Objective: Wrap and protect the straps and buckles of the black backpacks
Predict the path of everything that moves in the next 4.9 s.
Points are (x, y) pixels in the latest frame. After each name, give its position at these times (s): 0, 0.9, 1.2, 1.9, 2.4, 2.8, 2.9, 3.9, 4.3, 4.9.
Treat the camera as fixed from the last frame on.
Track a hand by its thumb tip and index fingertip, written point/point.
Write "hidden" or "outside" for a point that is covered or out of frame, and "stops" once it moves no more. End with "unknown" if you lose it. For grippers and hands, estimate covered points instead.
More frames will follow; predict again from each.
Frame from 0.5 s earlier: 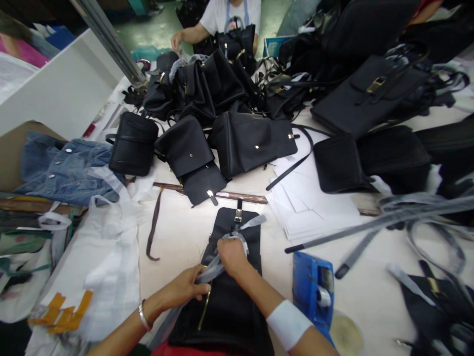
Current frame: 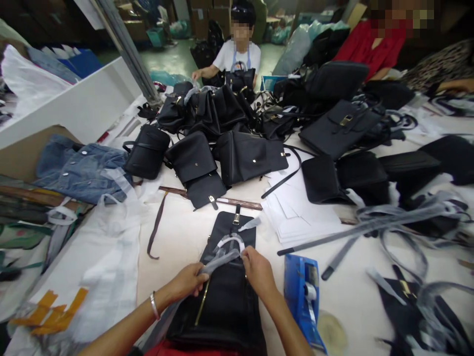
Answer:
black backpack with gold zipper: (224, 294) (224, 294) (224, 294) (223, 295) (229, 280) (225, 274) (224, 271) (212, 304) stops
plastic-wrapped backpack straps: (219, 260) (210, 281) (218, 234) (235, 221) stops
white wrapping paper sheet: hidden hidden hidden hidden hidden hidden (281, 231) (161, 319) (167, 311) (176, 301)
left hand: (210, 277)/(206, 278) (193, 324)/(198, 331) (219, 249)/(219, 255) (200, 279)/(200, 273) (204, 302)/(204, 299) unknown
right hand: (245, 259)/(242, 261) (234, 237)/(232, 241) (191, 303)/(194, 288) (239, 260)/(240, 247) (265, 274)/(259, 270) unknown

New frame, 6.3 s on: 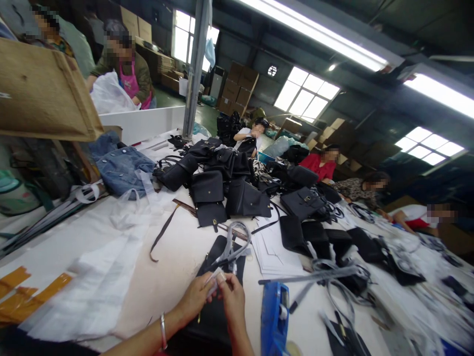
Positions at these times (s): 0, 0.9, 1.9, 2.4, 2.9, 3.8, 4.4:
white wrapping paper sheet: (216, 281) (225, 291) (225, 293) (225, 292) (224, 289) (215, 286) (214, 284)
right hand: (221, 277)/(219, 281) (230, 284)/(229, 280) (298, 342)/(294, 348) (298, 354)/outside outside (229, 281)/(230, 271) (228, 274)/(225, 269)

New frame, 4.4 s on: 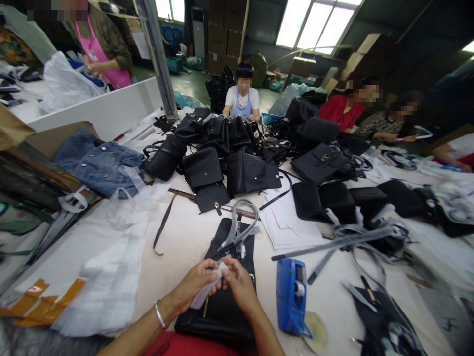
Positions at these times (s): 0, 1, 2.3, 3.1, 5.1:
left hand: (218, 273)/(217, 269) (199, 284)/(209, 290) (222, 299)/(218, 295) (222, 299)/(225, 292) unknown
right hand: (226, 269)/(224, 261) (210, 283)/(213, 275) (213, 284)/(217, 282) (210, 282)/(214, 280) outside

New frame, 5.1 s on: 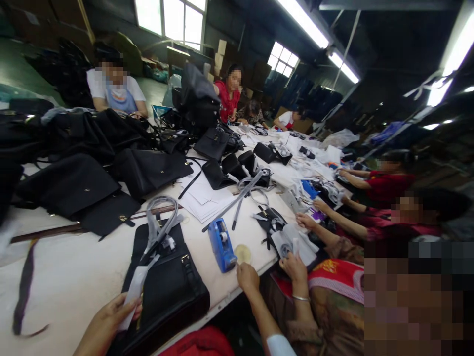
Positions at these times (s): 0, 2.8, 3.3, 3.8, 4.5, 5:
white wrapping paper sheet: hidden hidden (194, 199) (202, 193) (201, 196) (173, 219)
right hand: (242, 270)/(241, 275) (161, 174)/(163, 172) (191, 210)/(191, 196) (205, 192)/(203, 191) (203, 194)/(200, 194) (188, 208)/(193, 203)

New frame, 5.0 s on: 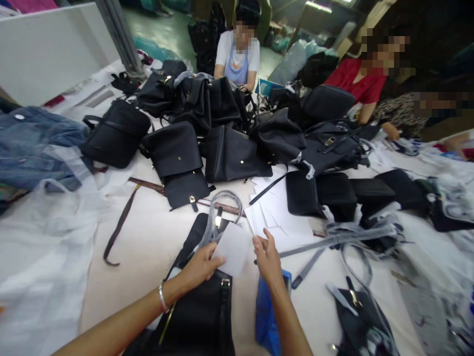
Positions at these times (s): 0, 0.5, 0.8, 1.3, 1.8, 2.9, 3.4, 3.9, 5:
black backpack with gold zipper: (200, 302) (200, 302) (200, 302) (191, 320) (194, 321) (188, 317) stops
white wrapping paper sheet: (232, 248) (187, 307) (178, 319) (220, 341) (229, 337) (237, 331) (243, 351) (244, 342) (246, 338)
left hand: (226, 257)/(225, 258) (191, 301)/(199, 298) (183, 317)/(189, 306) outside/(238, 335) outside/(243, 342) (250, 336)/(255, 327) (257, 339)/(256, 341) outside/(257, 334) (252, 350)/(258, 335)
right hand: (255, 239)/(262, 230) (227, 303)/(228, 309) (216, 324)/(223, 309) (240, 338)/(241, 327) (244, 314)/(244, 294) (255, 319)/(252, 294) (258, 341)/(248, 325) (257, 336)/(252, 336) (259, 339)/(252, 333)

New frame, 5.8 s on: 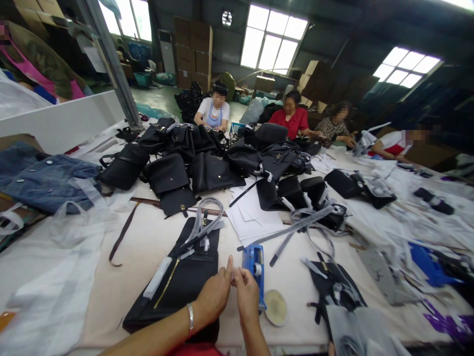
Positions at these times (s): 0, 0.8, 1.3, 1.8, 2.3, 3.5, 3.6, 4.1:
white wrapping paper sheet: (230, 275) (219, 284) (219, 288) (220, 289) (218, 286) (219, 280) (220, 281) (221, 284)
left hand: (221, 286)/(231, 258) (230, 278)/(225, 283) (230, 282)/(225, 285) (232, 283)/(226, 286) (229, 278)/(225, 280) (226, 270)/(228, 274) (227, 270)/(228, 274) (233, 278)/(230, 280)
right hand: (236, 270)/(234, 274) (268, 290)/(265, 291) (266, 303)/(266, 314) unknown

